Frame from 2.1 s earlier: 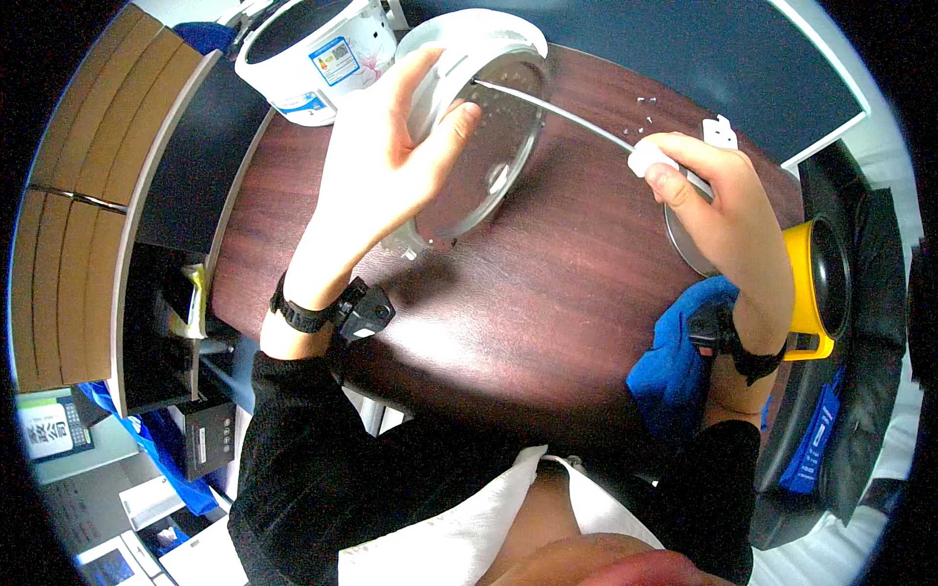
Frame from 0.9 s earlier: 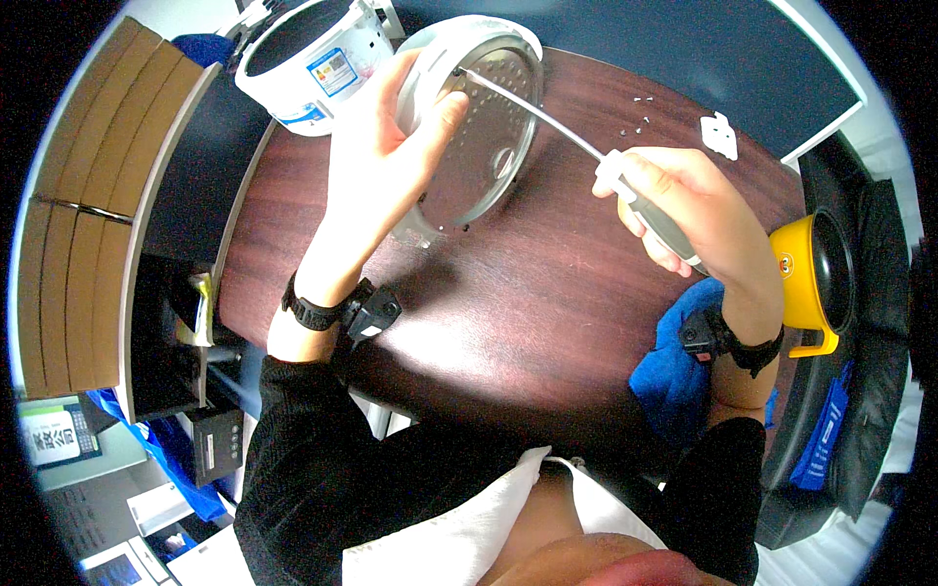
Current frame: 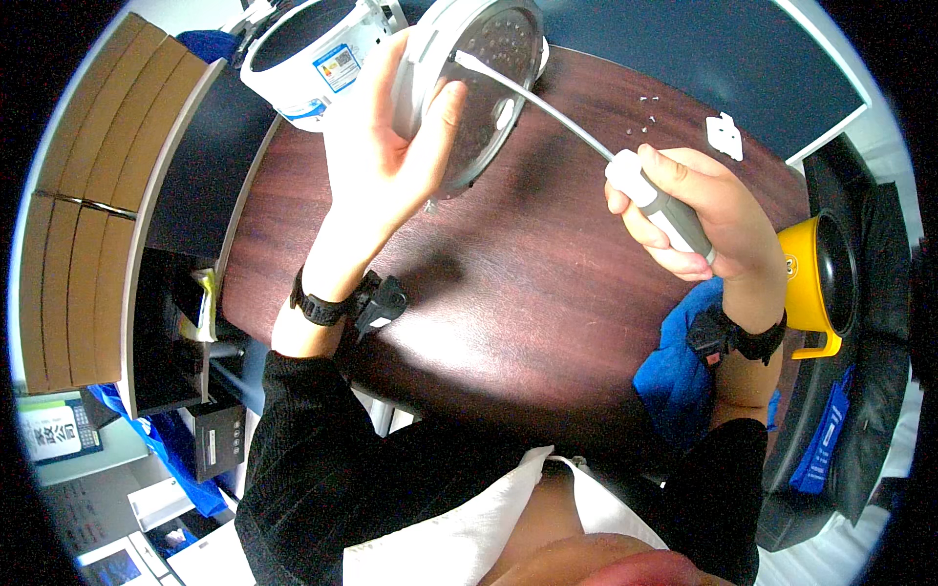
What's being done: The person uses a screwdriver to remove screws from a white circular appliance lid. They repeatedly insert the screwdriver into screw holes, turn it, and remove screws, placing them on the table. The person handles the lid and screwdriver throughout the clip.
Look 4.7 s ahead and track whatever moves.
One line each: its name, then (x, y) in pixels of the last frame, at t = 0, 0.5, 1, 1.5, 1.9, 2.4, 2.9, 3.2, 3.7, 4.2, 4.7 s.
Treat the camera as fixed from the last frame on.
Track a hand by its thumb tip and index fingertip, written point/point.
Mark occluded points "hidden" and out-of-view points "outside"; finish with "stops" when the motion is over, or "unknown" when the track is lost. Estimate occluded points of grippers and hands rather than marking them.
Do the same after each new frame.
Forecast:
white round appliance lid with metal plate: (469, 91) (470, 101) (469, 126) (476, 112) (464, 111) (466, 125) (468, 112) (471, 110) (471, 113) stops
screwdriver with gray and white handle: (608, 157) (610, 136) (623, 119) (598, 150) (616, 128) (609, 130) (621, 137) (599, 146) stops
right hand: (643, 143)/(621, 213) (634, 155)/(629, 147) (646, 151)/(656, 107) (623, 161)/(610, 203) (635, 160)/(651, 134) (626, 165)/(636, 135) (651, 136)/(622, 187) (628, 145)/(609, 198) (630, 146)/(613, 199) stops

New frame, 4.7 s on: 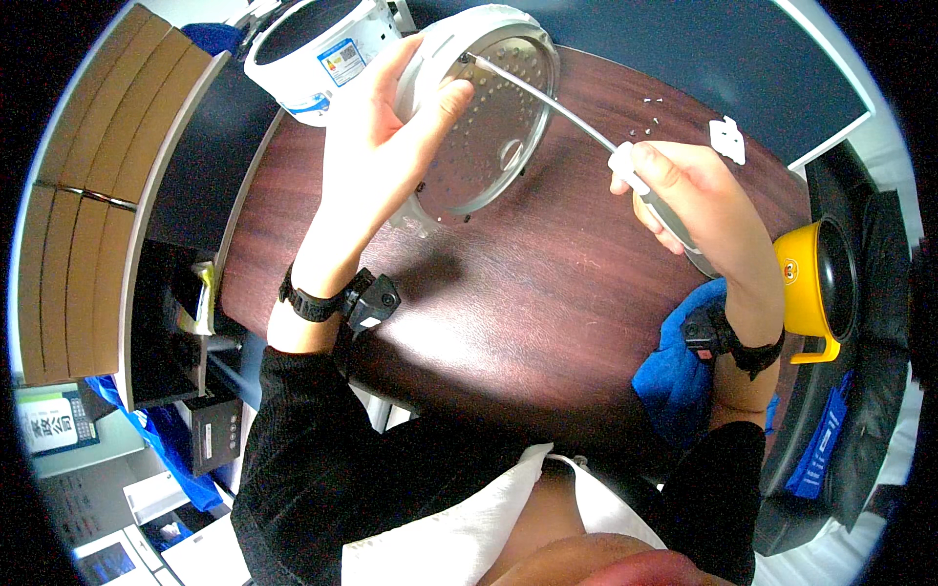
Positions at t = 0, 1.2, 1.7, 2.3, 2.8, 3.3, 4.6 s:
white round appliance lid with metal plate: (475, 116) (477, 141) (478, 125) (473, 125) (468, 134) (470, 130) (475, 107)
screwdriver with gray and white handle: (608, 145) (629, 120) (617, 140) (617, 137) (617, 130) (629, 139) (603, 160)
left hand: (470, 86)/(434, 42) (485, 112)/(455, 57) (472, 90)/(441, 47) (479, 97)/(447, 45) (469, 99)/(431, 58) (470, 95)/(435, 48) (472, 86)/(438, 35)
right hand: (631, 151)/(620, 196) (658, 146)/(666, 116) (637, 152)/(622, 179) (634, 166)/(642, 152) (633, 169)/(652, 132) (645, 163)/(643, 158) (636, 154)/(618, 221)

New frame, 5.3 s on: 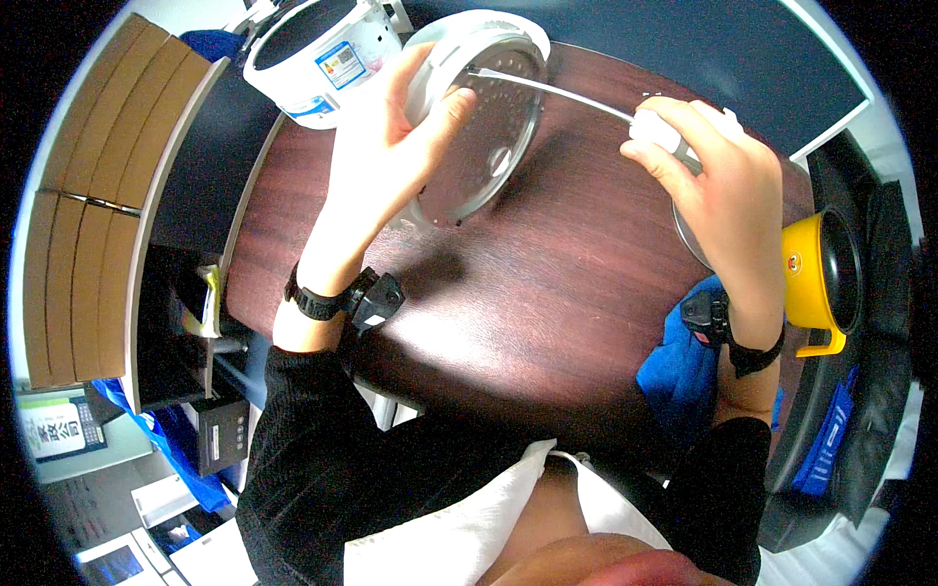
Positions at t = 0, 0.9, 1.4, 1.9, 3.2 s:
white round appliance lid with metal plate: (472, 126) (472, 111) (471, 113) (465, 125) (467, 81)
screwdriver with gray and white handle: (619, 114) (598, 140) (596, 142) (618, 120) (599, 155)
right hand: (633, 144)/(652, 115) (622, 138)/(619, 202) (618, 143)/(617, 201) (631, 147)/(657, 129) (624, 134)/(641, 219)

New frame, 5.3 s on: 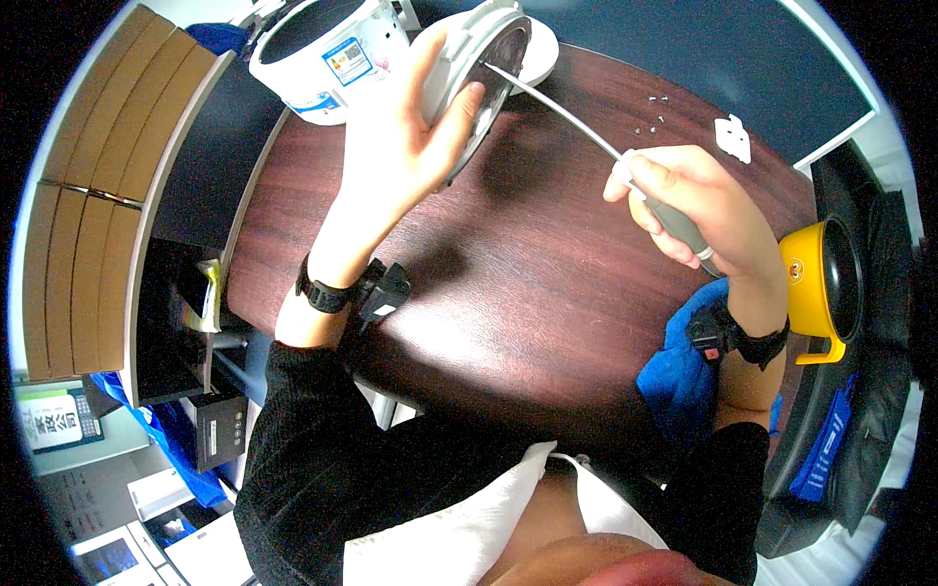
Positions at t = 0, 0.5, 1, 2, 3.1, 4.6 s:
white round appliance lid with metal plate: (472, 88) (478, 126) (506, 151) (525, 166) (524, 153) (535, 130)
screwdriver with gray and white handle: (616, 155) (628, 110) (607, 103) (537, 99) (675, 110) (643, 83)
left hand: (483, 90)/(450, 34) (479, 97)/(447, 49) (511, 123)/(490, 66) (538, 146)/(527, 83) (522, 123)/(502, 70) (493, 141)/(472, 105)
right hand: (632, 162)/(619, 205) (646, 143)/(660, 111) (582, 144)/(601, 155) (550, 141)/(562, 116) (678, 141)/(692, 147) (625, 111)/(629, 87)

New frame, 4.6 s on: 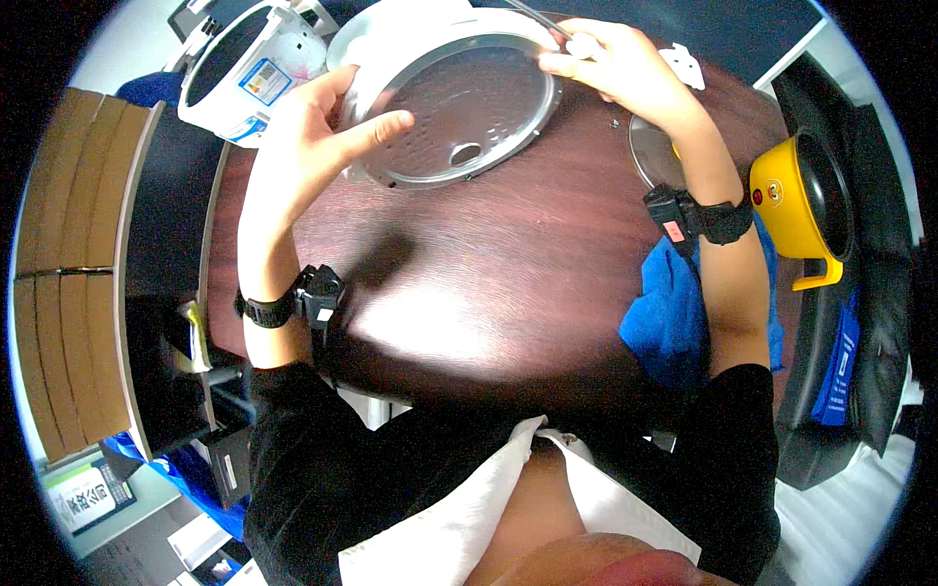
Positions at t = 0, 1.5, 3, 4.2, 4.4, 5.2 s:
white round appliance lid with metal plate: (450, 103) (380, 125) (380, 125) (414, 135) (405, 139) (464, 114)
screwdriver with gray and white handle: (557, 29) (523, 103) (528, 95) (568, 108) (612, 138) (668, 182)
left hand: (404, 124)/(381, 95) (380, 92)/(353, 57) (378, 91)/(360, 47) (413, 90)/(388, 51) (409, 106)/(399, 67) (460, 105)/(451, 89)
right hand: (542, 61)/(545, 38) (550, 126)/(533, 128) (551, 113)/(538, 122) (590, 137)/(604, 145) (638, 181)/(628, 180) (684, 238)/(672, 219)

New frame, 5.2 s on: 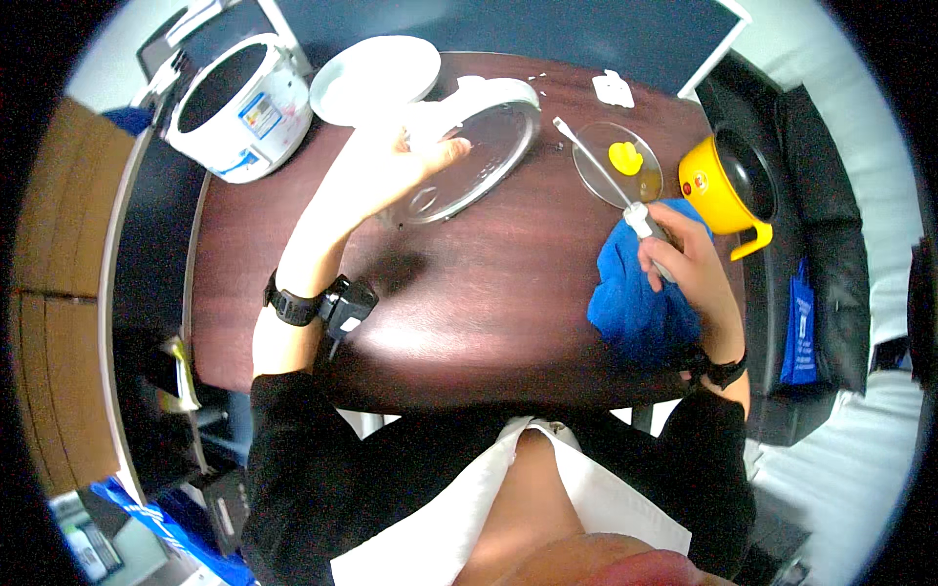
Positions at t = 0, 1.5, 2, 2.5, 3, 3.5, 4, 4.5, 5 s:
white round appliance lid with metal plate: (462, 154) (476, 164) (472, 163) (466, 161) (475, 162) (481, 162) (476, 156) (468, 159) (477, 156)
screwdriver with gray and white handle: (623, 199) (594, 199) (605, 187) (595, 183) (602, 188) (606, 189) (600, 188) (601, 169) (599, 170)
left hand: (461, 146)/(448, 132) (475, 154)/(465, 115) (450, 177)/(470, 112) (451, 161)/(448, 106) (459, 164)/(460, 107) (466, 166)/(470, 106) (453, 169)/(448, 110) (437, 168)/(427, 103) (442, 155)/(442, 102)
right hand: (640, 242)/(629, 228) (629, 218)/(596, 231) (636, 210)/(617, 228) (629, 197)/(601, 215) (634, 204)/(605, 222) (635, 208)/(608, 225) (619, 210)/(600, 227) (620, 204)/(619, 170) (618, 205)/(614, 194)

